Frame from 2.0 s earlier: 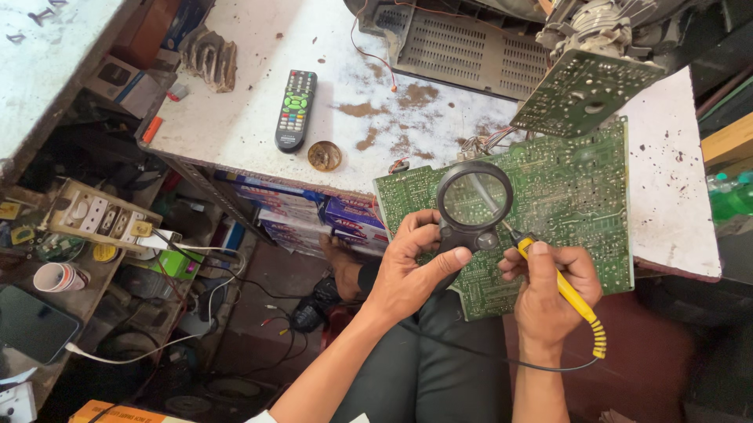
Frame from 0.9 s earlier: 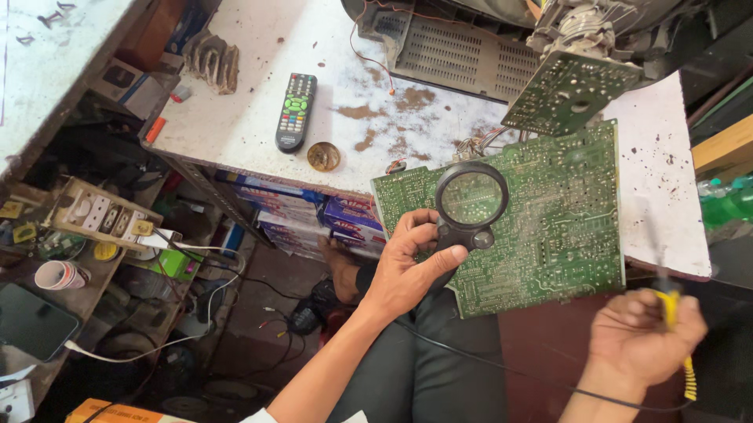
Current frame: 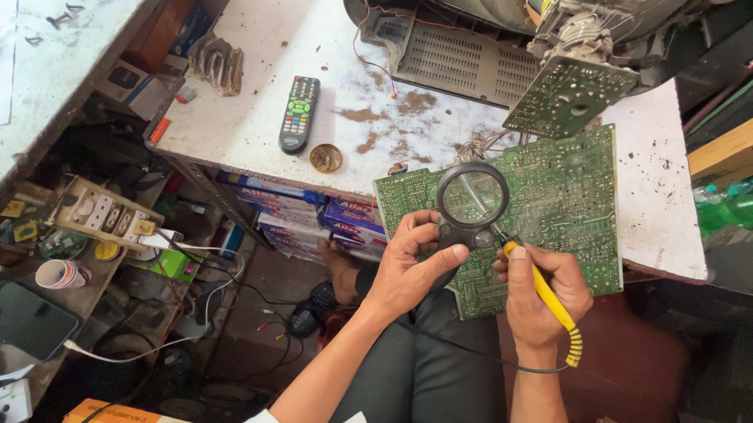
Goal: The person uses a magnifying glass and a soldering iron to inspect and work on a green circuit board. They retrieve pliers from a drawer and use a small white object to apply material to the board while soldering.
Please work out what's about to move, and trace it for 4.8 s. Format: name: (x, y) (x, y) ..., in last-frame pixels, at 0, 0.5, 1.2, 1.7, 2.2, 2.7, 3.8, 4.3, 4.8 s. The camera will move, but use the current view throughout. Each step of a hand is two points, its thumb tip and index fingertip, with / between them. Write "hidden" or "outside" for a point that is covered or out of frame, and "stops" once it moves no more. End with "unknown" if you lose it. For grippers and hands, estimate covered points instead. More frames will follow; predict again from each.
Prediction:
black magnifying glass: (472, 211) (471, 212) (469, 212) (469, 213) (466, 213) (467, 213) (468, 213) (458, 213) (452, 213)
yellow-handled soldering iron: (518, 254) (522, 252) (610, 282) (660, 308) (519, 258) (518, 257) (519, 254) (661, 308) (661, 319)
right hand: (519, 251)/(522, 252) (531, 247)/(529, 253) (630, 279)/(618, 287) (683, 305)/(659, 311) (528, 253)/(527, 261) (527, 251)/(525, 259) (532, 246)/(527, 254) (683, 302)/(660, 304) (684, 313)/(663, 312)

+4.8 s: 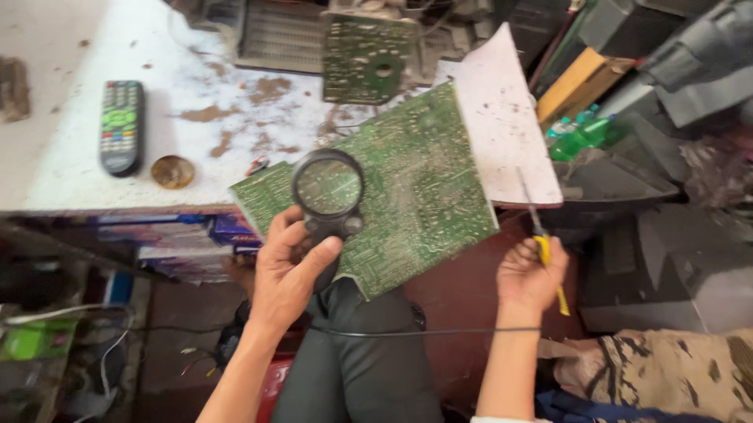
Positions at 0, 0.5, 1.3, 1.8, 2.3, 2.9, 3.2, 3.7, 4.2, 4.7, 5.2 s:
black magnifying glass: (329, 201) (334, 196) (340, 198) (325, 200) (324, 201) (367, 165) (354, 176) (329, 186) (335, 194) stops
yellow-handled soldering iron: (544, 248) (414, 221) (407, 223) (511, 237) (540, 243) (236, 179) (208, 174) (460, 213) (414, 217) (409, 219) (505, 233)
left hand: (334, 245)/(334, 222) (334, 243)/(330, 223) (339, 244)/(335, 227) (330, 245)/(327, 229) (328, 245)/(329, 225) (348, 225)/(350, 219) (340, 226)/(345, 225) (335, 231)/(330, 224) (338, 238)/(334, 220) stops
right hand: (559, 238)/(544, 241) (424, 210)/(424, 221) (418, 209)/(415, 221) (529, 228)/(512, 236) (560, 233)/(545, 236) (227, 180)/(239, 171) (189, 168)/(210, 172) (477, 208)/(474, 211) (426, 214)/(422, 220) (422, 214)/(414, 217) (524, 233)/(513, 234)

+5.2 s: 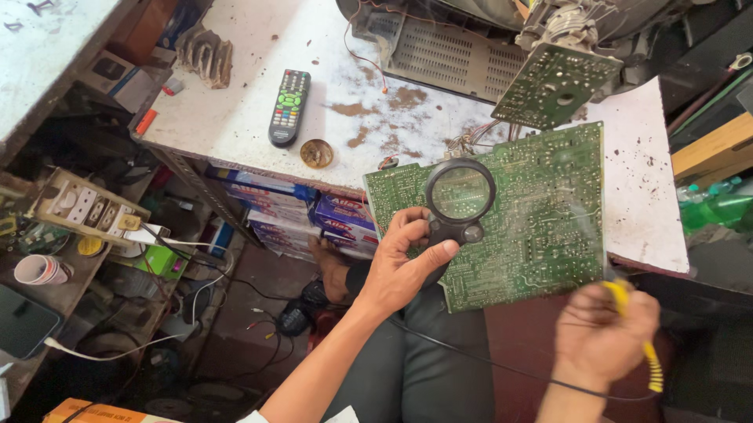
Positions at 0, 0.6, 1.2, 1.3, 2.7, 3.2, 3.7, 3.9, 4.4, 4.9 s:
yellow-handled soldering iron: (618, 294) (591, 285) (517, 250) (518, 251) (652, 306) (644, 309) (514, 251) (514, 251) (514, 251) (503, 258)
right hand: (641, 300)/(626, 297) (619, 288)/(601, 284) (532, 250)/(526, 255) (532, 250)/(526, 254) (673, 303)/(651, 301) (672, 314)/(648, 305) (528, 248)/(523, 255) (528, 248)/(522, 257) (528, 249)/(524, 257) (518, 256)/(511, 263)

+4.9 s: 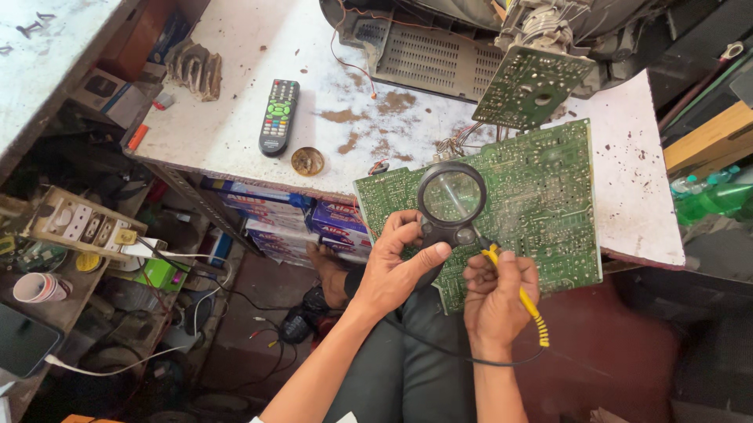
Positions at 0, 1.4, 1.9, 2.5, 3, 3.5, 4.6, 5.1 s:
yellow-handled soldering iron: (495, 256) (510, 248) (505, 246) (506, 248) (501, 258) (640, 297) (519, 247) (519, 250)
right hand: (510, 253)/(503, 261) (527, 245)/(520, 250) (519, 242)/(514, 250) (519, 244)/(514, 251) (514, 259)/(514, 262) (659, 294)/(644, 295) (537, 245)/(530, 248) (535, 245)/(530, 253)

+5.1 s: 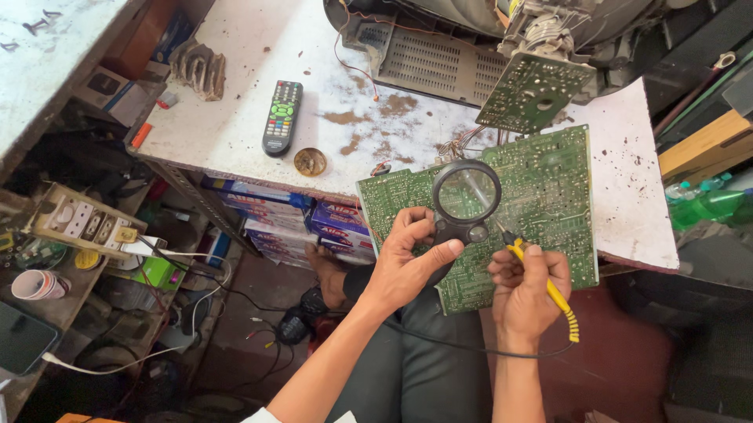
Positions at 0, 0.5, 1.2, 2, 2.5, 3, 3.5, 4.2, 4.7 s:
black magnifying glass: (465, 209) (450, 211) (464, 201) (456, 192) (453, 199) stops
yellow-handled soldering iron: (520, 250) (631, 301) (616, 290) (346, 177) (559, 266) (519, 247) (519, 245) (513, 254) (623, 298)
left hand: (457, 248)/(453, 230) (446, 252)/(442, 236) (458, 245)/(453, 231) (435, 228)/(429, 205) (449, 238)/(445, 226) (452, 243)/(447, 228) (453, 242)/(448, 228) (449, 239)/(442, 225) (448, 238)/(442, 224)
right hand: (536, 246)/(531, 253) (655, 300)/(629, 298) (644, 286)/(631, 302) (338, 170)/(350, 177) (584, 265)/(578, 266) (536, 245)/(530, 250) (537, 244)/(529, 248) (526, 254)/(522, 264) (644, 298)/(624, 294)

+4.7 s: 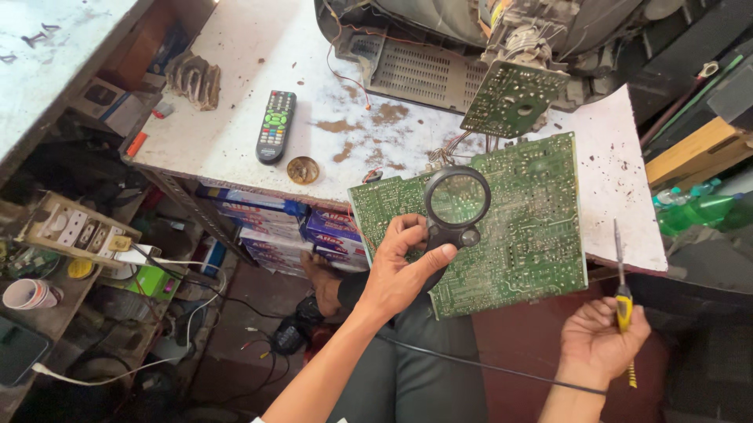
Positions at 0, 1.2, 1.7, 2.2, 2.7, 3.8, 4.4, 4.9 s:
yellow-handled soldering iron: (624, 308) (512, 257) (526, 269) (629, 307) (523, 255) (538, 272) (626, 302) (505, 258)
right hand: (644, 308)/(624, 304) (531, 254)/(523, 260) (539, 270)/(538, 276) (650, 307)/(630, 303) (542, 255)/(536, 257) (558, 274)/(551, 278) (646, 304)/(624, 304) (522, 255)/(514, 261)

